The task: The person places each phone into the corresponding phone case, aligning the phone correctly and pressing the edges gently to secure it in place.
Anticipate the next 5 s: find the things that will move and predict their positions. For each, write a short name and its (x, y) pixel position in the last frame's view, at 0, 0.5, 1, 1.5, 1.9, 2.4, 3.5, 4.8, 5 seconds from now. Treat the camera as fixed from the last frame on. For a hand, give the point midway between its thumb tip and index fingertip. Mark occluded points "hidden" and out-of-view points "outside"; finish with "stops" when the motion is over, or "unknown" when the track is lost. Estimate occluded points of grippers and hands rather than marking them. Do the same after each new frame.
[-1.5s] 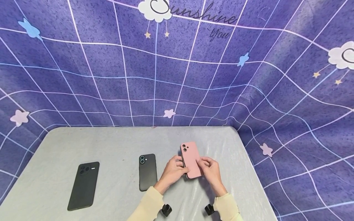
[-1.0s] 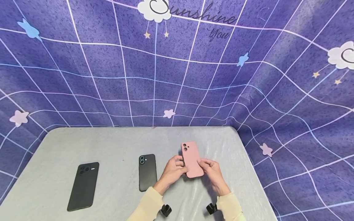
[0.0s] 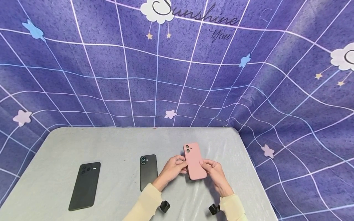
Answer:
pink phone case: (195, 161) (195, 169) (195, 176) (196, 175) (196, 174) (196, 170) (196, 164) (196, 169) (196, 169)
right hand: (195, 162) (196, 169) (195, 173) (195, 172) (195, 170) (196, 166) (203, 163) stops

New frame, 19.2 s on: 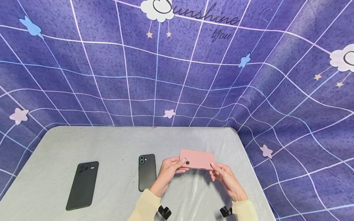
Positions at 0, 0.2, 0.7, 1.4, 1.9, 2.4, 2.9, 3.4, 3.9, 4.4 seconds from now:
pink phone case: (197, 160) (197, 160) (198, 160) (197, 161) (199, 168) (200, 170) (198, 173) (197, 174) (197, 174) hidden
left hand: (182, 161) (182, 161) (183, 161) (183, 162) (183, 168) stops

